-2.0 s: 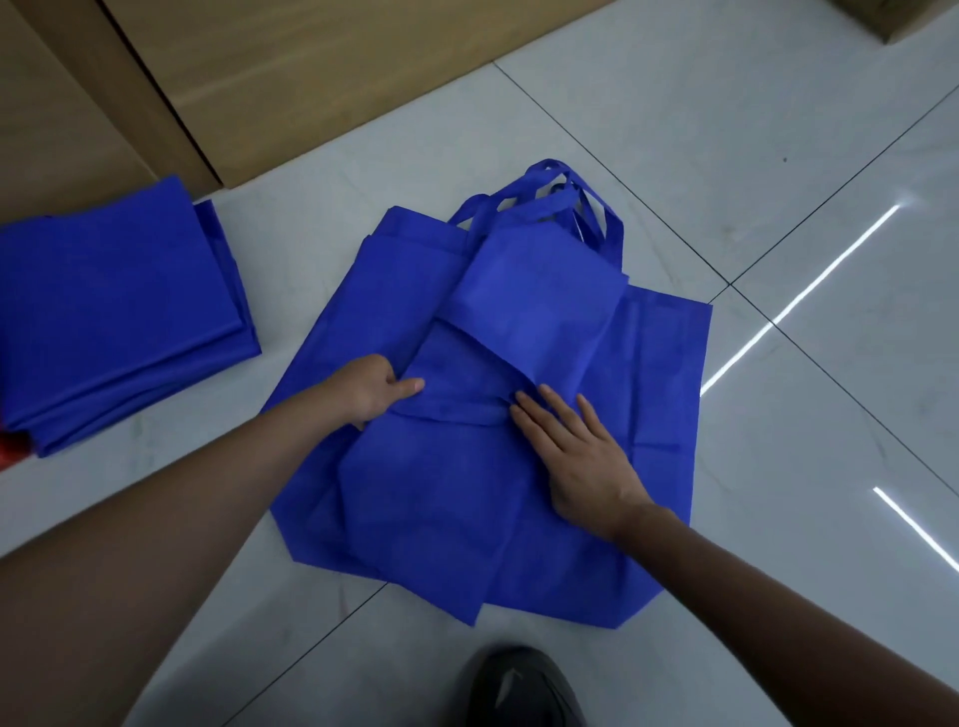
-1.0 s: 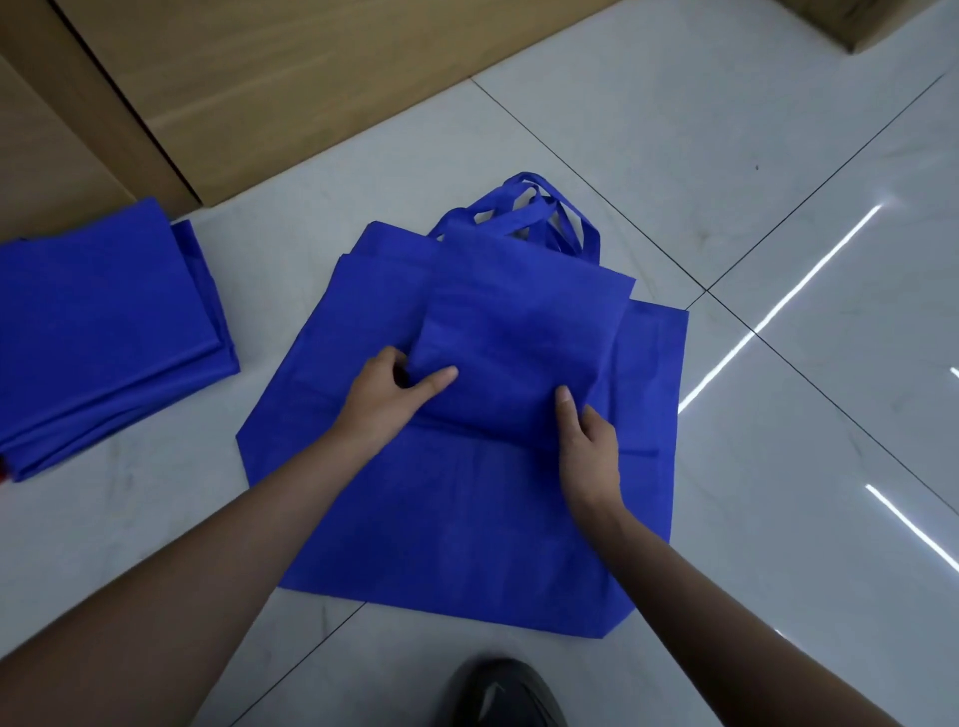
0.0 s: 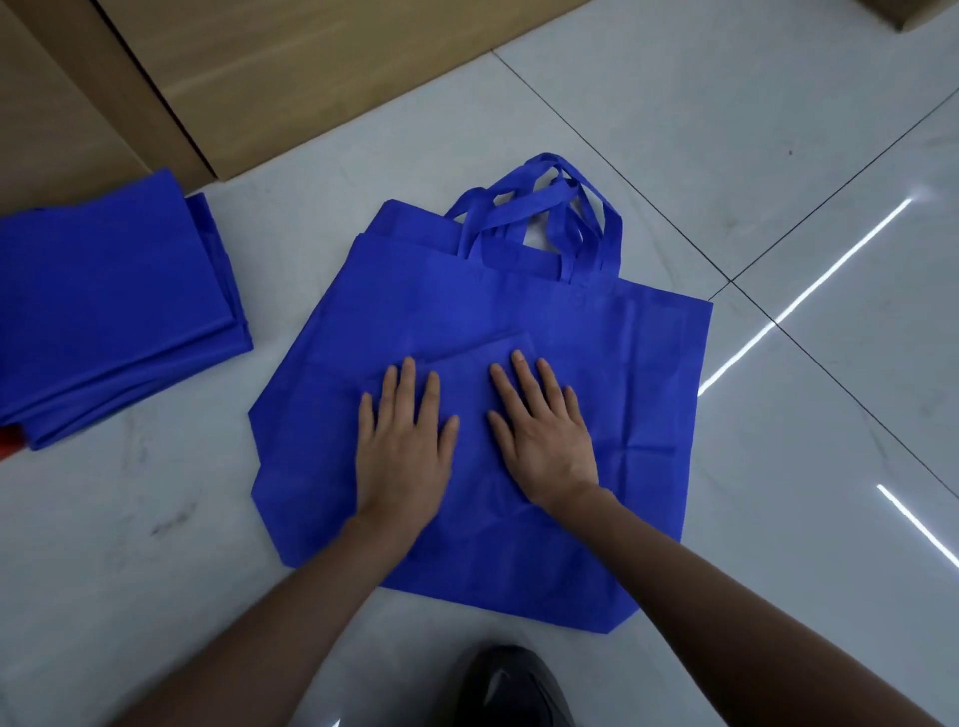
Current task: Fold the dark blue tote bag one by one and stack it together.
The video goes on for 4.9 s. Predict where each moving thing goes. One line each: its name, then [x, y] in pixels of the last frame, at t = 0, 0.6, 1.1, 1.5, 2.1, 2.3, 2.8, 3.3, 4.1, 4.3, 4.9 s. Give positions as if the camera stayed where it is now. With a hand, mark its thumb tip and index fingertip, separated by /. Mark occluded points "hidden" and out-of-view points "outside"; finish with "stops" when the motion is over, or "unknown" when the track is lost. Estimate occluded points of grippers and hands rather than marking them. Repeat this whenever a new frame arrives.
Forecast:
dark blue tote bag: [472, 435] [454, 435] [466, 438] [411, 422] outside outside [100, 280] [44, 286] [20, 273] stops
left hand: [445, 414]/[423, 380] [465, 480]/[427, 423] [444, 458]/[427, 438] [355, 453]/[372, 411] outside outside outside outside outside outside outside
right hand: [492, 415]/[497, 370] [470, 407]/[462, 363] [490, 453]/[489, 398] [451, 430]/[453, 373] [48, 211]/[71, 192] [53, 194]/[62, 169] [139, 248]/[168, 228] [93, 214]/[166, 236] [177, 249]/[218, 257] [99, 444]/[109, 436] [132, 439]/[115, 412]

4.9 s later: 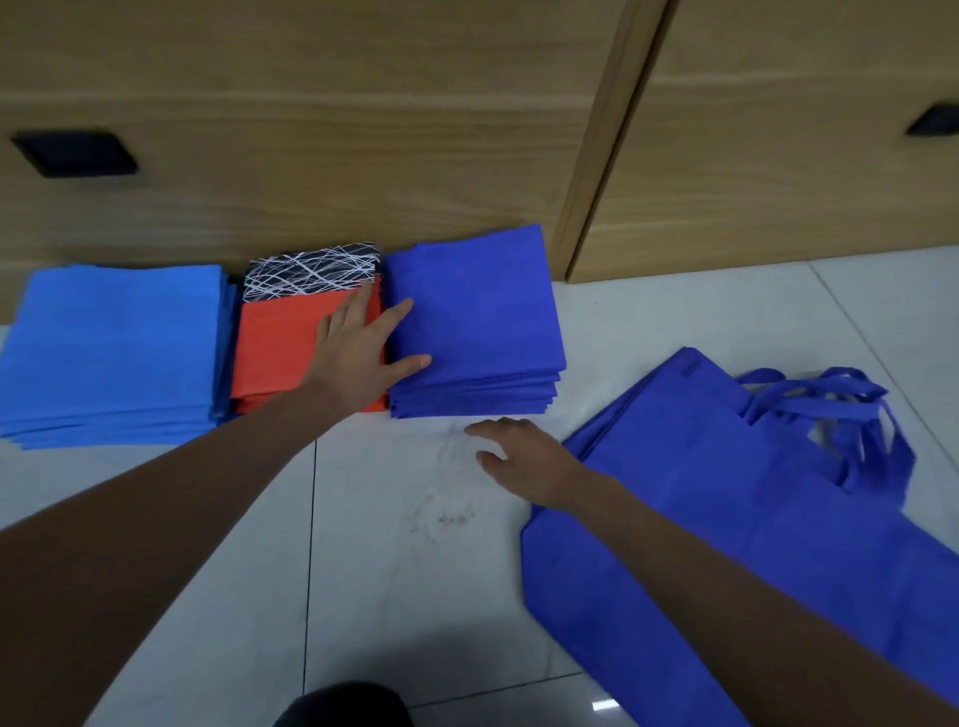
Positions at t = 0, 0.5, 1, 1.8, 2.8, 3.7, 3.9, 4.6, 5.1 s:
dark blue tote bag: [727, 517] [727, 517] [695, 563] [716, 530] [672, 513] [636, 563] [620, 556] [604, 566] [603, 570]
left hand: [424, 353]/[406, 291] [498, 463]/[488, 422] [576, 534]/[530, 521] [588, 553]/[596, 448] [601, 519]/[592, 523] [572, 545]/[577, 504] [647, 574]/[634, 508] [636, 585]/[605, 528] [598, 581]/[576, 522]
right hand: [478, 448]/[464, 420] [619, 524]/[603, 489] [699, 692]/[709, 633] outside/[817, 690] outside [888, 722]/outside outside [698, 625]/[707, 587] [758, 676]/[777, 625]

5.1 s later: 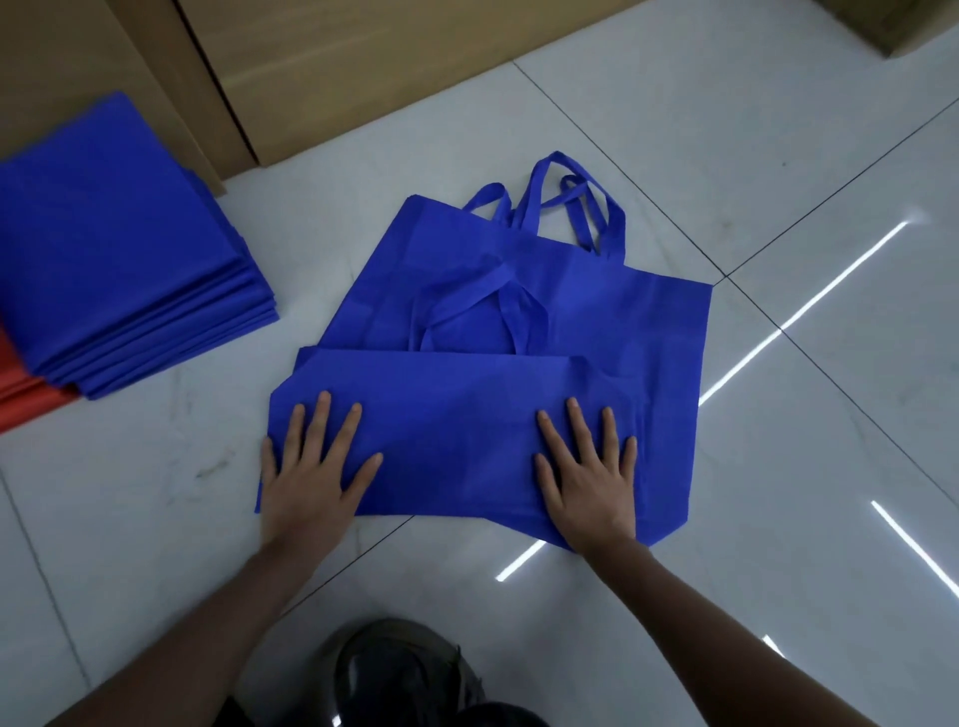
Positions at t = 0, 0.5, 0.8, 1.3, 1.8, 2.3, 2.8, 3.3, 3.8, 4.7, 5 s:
dark blue tote bag: [450, 435] [448, 432] [468, 458] [466, 444] [475, 436] [473, 434] [456, 422] [452, 384] [484, 319] [480, 355] [475, 352]
left hand: [380, 451]/[355, 408] [419, 444]/[393, 374] [424, 471]/[407, 406] [431, 459]/[407, 391] [402, 418]/[387, 389] [457, 370]/[428, 376] [432, 364]/[392, 377] [415, 331]/[402, 347] [424, 346]/[396, 377] [476, 370]/[451, 320] [472, 365]/[450, 326]
right hand: [537, 455]/[547, 407] [510, 315]/[550, 287] [492, 305]/[495, 306] [502, 440]/[518, 424] [486, 479]/[492, 433] [501, 463]/[497, 440] [524, 480]/[479, 417] [509, 427]/[493, 371] [526, 351]/[540, 380] [521, 381]/[549, 366] [488, 329]/[495, 290]

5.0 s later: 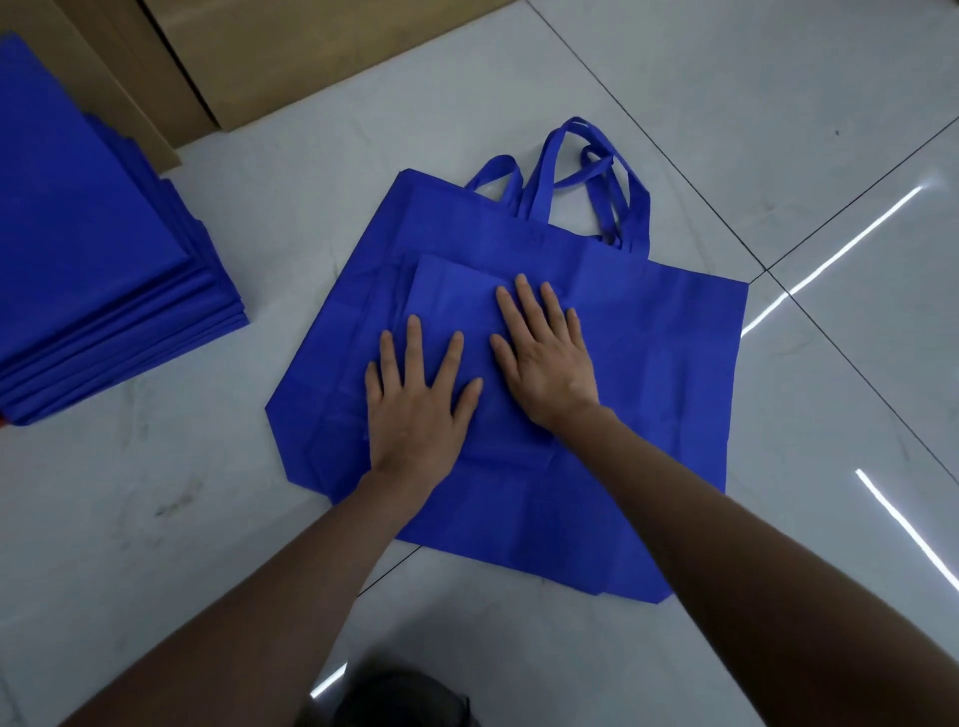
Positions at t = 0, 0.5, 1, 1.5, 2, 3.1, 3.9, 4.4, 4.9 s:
dark blue tote bag: [479, 363] [466, 379] [439, 396] [436, 395] [433, 433] [59, 230] [65, 234] [46, 225] [46, 225]
dark blue tote bag: [614, 375] [614, 375] [614, 375] [614, 375] [614, 375] [614, 375] [614, 375] [614, 375] [540, 400]
left hand: [476, 381]/[450, 332] [428, 383]/[415, 343] [417, 413]/[389, 369] [373, 438]/[361, 422] [343, 481]/[330, 456] outside outside [181, 442]/[204, 401] [374, 450]/[322, 425]
right hand: [494, 337]/[502, 289] [499, 306]/[542, 299] [452, 395]/[457, 341] [439, 409]/[439, 357] [422, 458]/[417, 404] [53, 227]/[52, 132] outside/[26, 105] [355, 423]/[370, 371] [459, 593]/[466, 474]

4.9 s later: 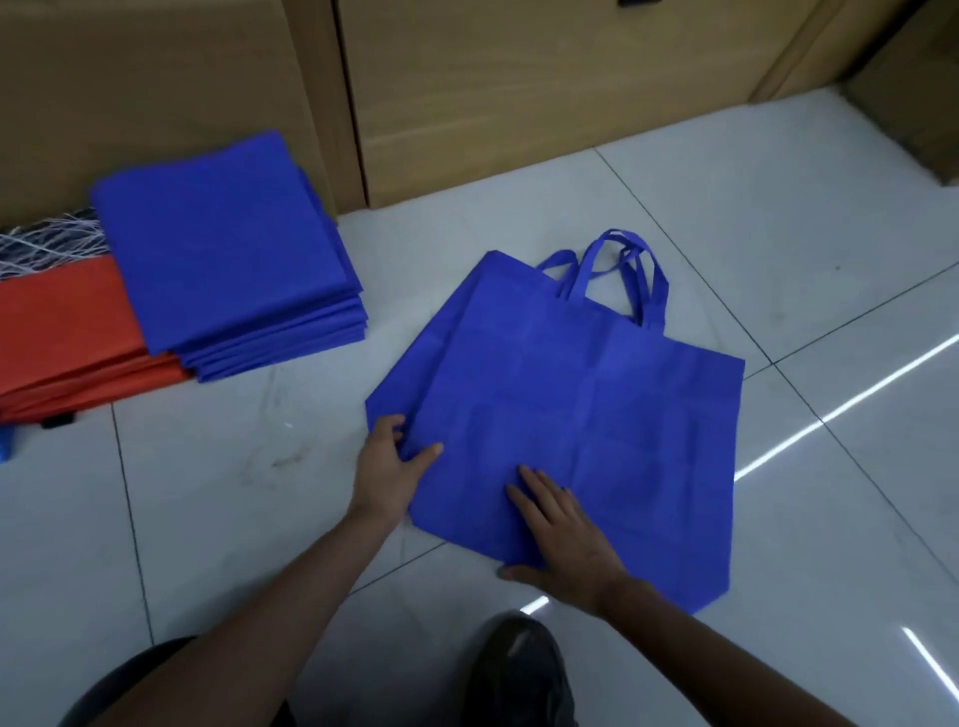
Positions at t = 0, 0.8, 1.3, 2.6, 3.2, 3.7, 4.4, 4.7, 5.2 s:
dark blue tote bag: [577, 427] [565, 368] [578, 350] [556, 421] [547, 434] [560, 423] [570, 415] [554, 417] [552, 447]
left hand: [446, 441]/[406, 419] [382, 409]/[392, 350] [459, 301]/[444, 306] [544, 414]/[533, 367] [534, 414]/[526, 379] [538, 408]/[528, 373] [501, 363]/[494, 322] [510, 344]/[488, 298] [536, 403]/[521, 410]
right hand: [496, 565]/[509, 481] [726, 474]/[709, 486] [778, 399]/[736, 405] [588, 448]/[599, 404] [632, 327]/[647, 336] [658, 285]/[649, 264] [542, 464]/[556, 443] [575, 460]/[563, 448] [601, 498]/[575, 448]

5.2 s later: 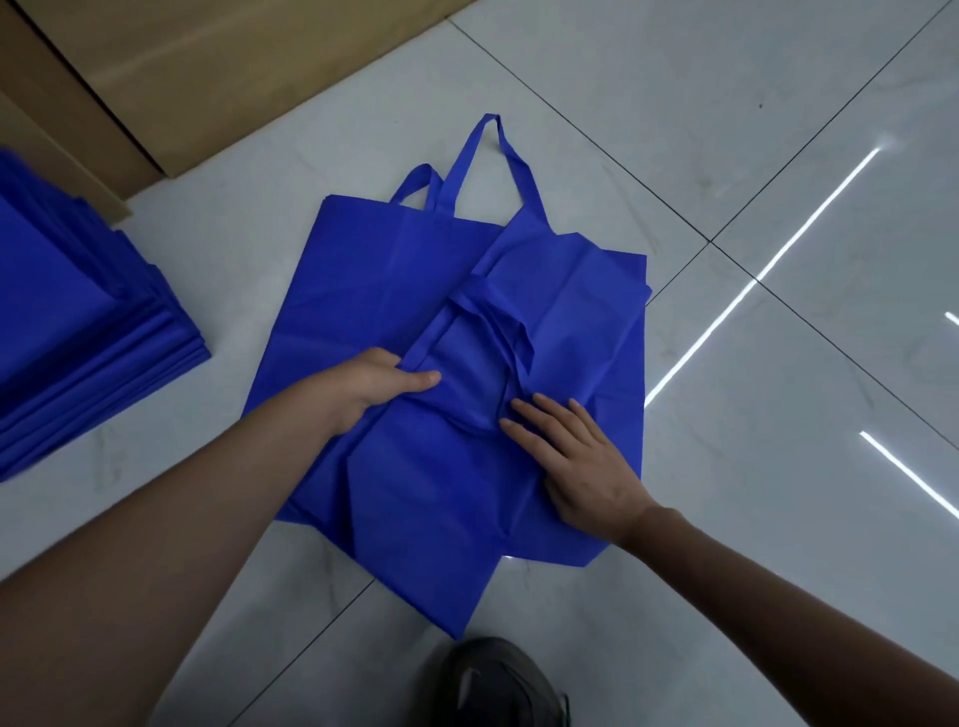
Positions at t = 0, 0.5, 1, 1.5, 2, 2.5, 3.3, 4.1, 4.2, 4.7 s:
dark blue tote bag: [487, 412] [457, 406] [497, 285] [493, 320] [487, 323] [486, 332] [459, 354] [329, 346] [248, 324] outside
left hand: [446, 375]/[434, 387] [370, 382]/[378, 399] [427, 332]/[405, 357] [423, 329]/[386, 296] [463, 348]/[445, 308] [420, 355]/[428, 302] [465, 389]/[432, 345] [224, 389]/[229, 366] [117, 372]/[110, 344] outside
right hand: [549, 461]/[507, 413] [494, 454]/[479, 397] [544, 341]/[544, 379] [548, 370]/[559, 363] [462, 284]/[442, 248] [525, 282]/[523, 260] [509, 326]/[534, 295] [411, 355]/[418, 320] [331, 323]/[346, 266] outside

